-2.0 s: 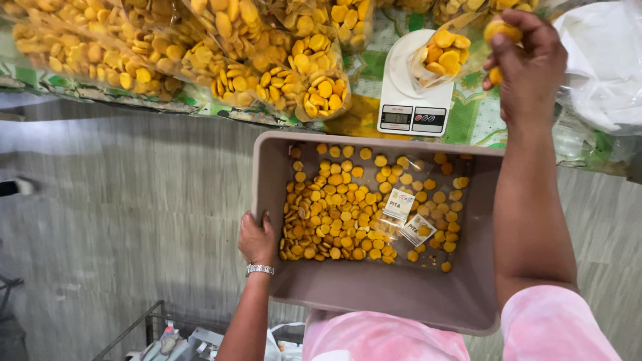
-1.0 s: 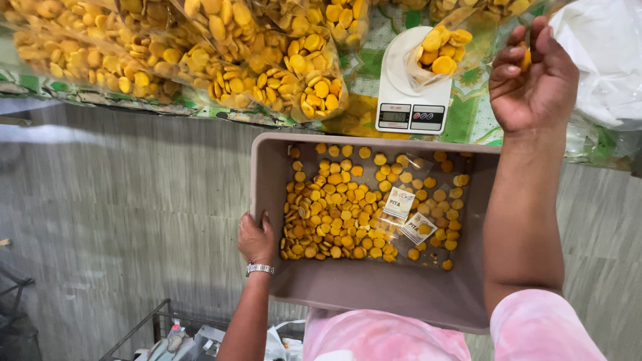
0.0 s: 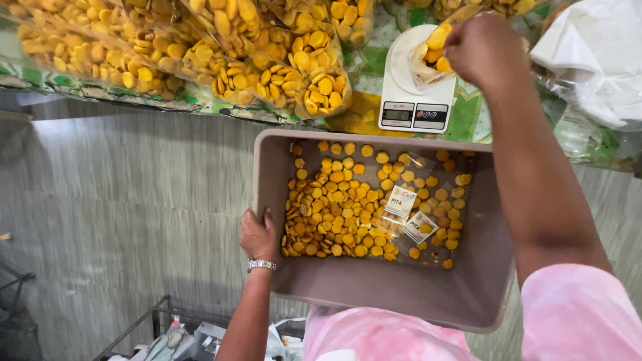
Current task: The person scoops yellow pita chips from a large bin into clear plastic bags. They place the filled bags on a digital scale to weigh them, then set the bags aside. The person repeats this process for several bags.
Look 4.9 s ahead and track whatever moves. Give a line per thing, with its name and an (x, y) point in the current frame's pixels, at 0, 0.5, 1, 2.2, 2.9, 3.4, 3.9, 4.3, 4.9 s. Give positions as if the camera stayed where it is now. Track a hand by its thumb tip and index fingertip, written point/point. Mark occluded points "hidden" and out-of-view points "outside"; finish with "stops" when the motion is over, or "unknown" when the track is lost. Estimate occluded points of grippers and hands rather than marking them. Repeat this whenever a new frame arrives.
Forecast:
clear bag filled with yellow pita chips: (436, 50) (436, 50) (436, 50) (440, 55) (197, 47) hidden hidden hidden hidden
clear plastic bag with PITA label: (402, 197) (402, 197) (402, 197) (402, 197) (402, 197) (402, 197) (402, 197) (417, 72) (359, 97)
large gray-brown plastic bin: (381, 228) (377, 232) (375, 236) (376, 246) (425, 257) (460, 199) (409, 165) (410, 59) (405, 27)
left hand: (267, 211)/(251, 209) (264, 213)/(247, 211) (262, 215)/(245, 214) (265, 219)/(249, 217) (300, 223)/(287, 217) (346, 194)/(337, 188) (310, 174)/(297, 165) (305, 105)/(289, 96) (347, 92)/(346, 87)
right hand: (451, 50)/(449, 43) (452, 65)/(454, 51) (455, 58)/(464, 43) (460, 69)/(465, 68) outside unknown

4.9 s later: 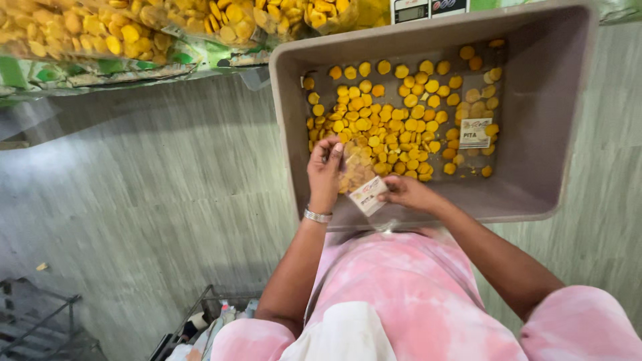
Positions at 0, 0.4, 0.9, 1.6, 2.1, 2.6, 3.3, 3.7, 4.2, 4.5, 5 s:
clear plastic bag with PITA label: (363, 185) (366, 217) (321, 205) (295, 182) (304, 189) (299, 179) (272, 126) (278, 106) (275, 84) (268, 50) (309, 94)
left hand: (342, 149)/(338, 141) (311, 157)/(327, 173) (291, 145)/(307, 163) (322, 135)/(327, 139) (326, 148)/(331, 149) (331, 148)/(332, 150) (329, 142)/(334, 136) (305, 130)/(306, 124) (307, 136)/(313, 93) (350, 134)/(363, 118) (293, 91)/(294, 77)
right hand: (379, 188)/(374, 178) (328, 174)/(339, 175) (316, 156)/(325, 163) (331, 120)/(343, 128) (330, 128)/(336, 134) (329, 125)/(337, 129) (345, 131)/(349, 114) (346, 118)/(350, 109) (347, 112)/(342, 101) (323, 106)/(315, 97) (319, 116)/(311, 111)

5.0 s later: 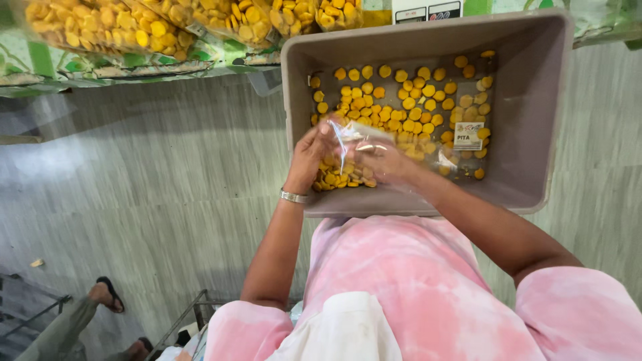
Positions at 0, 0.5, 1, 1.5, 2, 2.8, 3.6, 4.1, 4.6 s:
clear plastic bag with PITA label: (376, 150) (380, 180) (384, 176) (373, 176) (350, 159) (345, 165) (325, 129) (328, 138) (328, 153)
large gray-brown plastic bin: (424, 118) (424, 118) (424, 118) (424, 118) (424, 118) (424, 118) (430, 148) (437, 153) (431, 175)
left hand: (331, 131)/(330, 117) (328, 135)/(341, 126) (331, 139)/(341, 130) (335, 135)/(347, 127) (308, 144)/(322, 126) (331, 169)/(337, 155) (302, 161)/(298, 137) (303, 164)/(290, 145) (303, 185)/(297, 171)
right hand: (351, 153)/(342, 147) (347, 167)/(334, 174) (362, 154)/(349, 161) (361, 162)/(342, 155) (372, 175)/(362, 169) (368, 160)/(357, 155) (407, 152)/(404, 149) (590, 71)/(602, 43) (352, 175)/(358, 155)

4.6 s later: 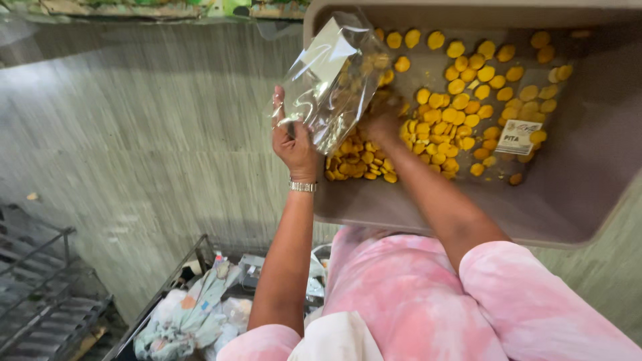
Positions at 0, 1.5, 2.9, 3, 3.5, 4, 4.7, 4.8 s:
clear plastic bag with PITA label: (333, 80) (331, 94) (345, 131) (330, 131) (332, 127) (334, 136) (349, 129) (355, 129)
handful of yellow pita chips: hidden hidden hidden hidden hidden hidden (372, 187) (388, 190)
left hand: (298, 120)/(292, 101) (297, 128)/(274, 102) (323, 153)/(326, 112) (302, 149)/(302, 109) (298, 145)/(295, 112) (302, 152)/(299, 116) (323, 152)/(320, 108) (330, 159)/(332, 113)
right hand: (358, 110)/(369, 86) (328, 149)/(326, 158) (451, 107)/(434, 108) (455, 109)/(462, 106) (355, 156)/(370, 138) (340, 145)/(325, 160) (381, 159)/(355, 168) (402, 163)/(369, 167)

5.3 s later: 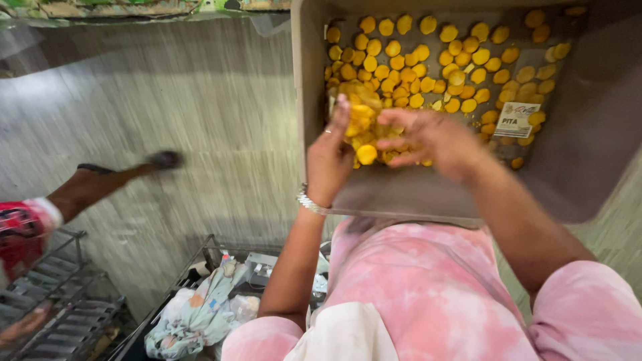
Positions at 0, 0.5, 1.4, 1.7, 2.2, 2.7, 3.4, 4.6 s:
clear plastic bag with PITA label: (359, 120) (328, 145) (354, 111) (349, 109) (351, 114) (354, 113) (383, 104) outside
handful of yellow pita chips: hidden hidden (390, 173) (357, 119) hidden hidden hidden hidden
left hand: (343, 146)/(346, 99) (293, 187)/(294, 156) (342, 140)/(332, 98) (340, 142)/(332, 98) (330, 130)/(325, 94) (333, 134)/(331, 93) (361, 119)/(363, 84) outside
right hand: (419, 105)/(392, 111) (329, 109)/(341, 82) (382, 162)/(374, 148) (374, 109)/(355, 106) (380, 167)/(384, 144) (364, 143)/(358, 126) (402, 114)/(394, 82) outside

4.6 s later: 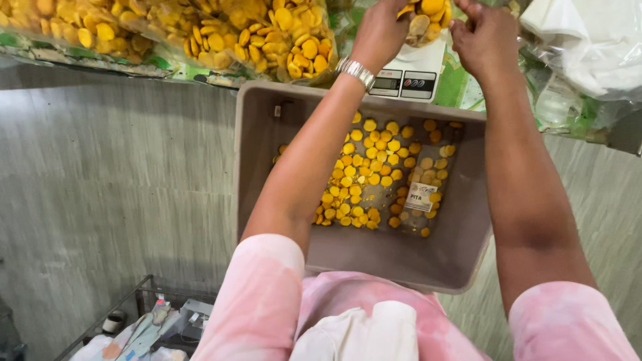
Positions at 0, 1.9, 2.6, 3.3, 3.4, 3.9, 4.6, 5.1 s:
clear plastic bag with PITA label: (427, 18) (283, 8) hidden hidden hidden hidden hidden hidden
clear plastic bag with PITA label: (421, 194) (421, 194) (435, 222) (358, 221) (347, 221) (337, 238) (329, 234) (355, 251)
large gray-brown plastic bin: (366, 189) (392, 237) (387, 229) (396, 209) stops
left hand: (415, 10)/outside (265, 171)/(252, 172) (264, 178)/(229, 161) (354, 198)/(357, 195) (333, 190)/(340, 198) (304, 178)/(314, 206) (309, 176)/(313, 206) (344, 219)/(344, 221)
right hand: (458, 21)/(461, 3) outside (422, 206)/(451, 198) (360, 201)/(365, 202) (351, 197)/(355, 202) (334, 201)/(339, 210) (332, 201)/(339, 206) (364, 202)/(369, 210)

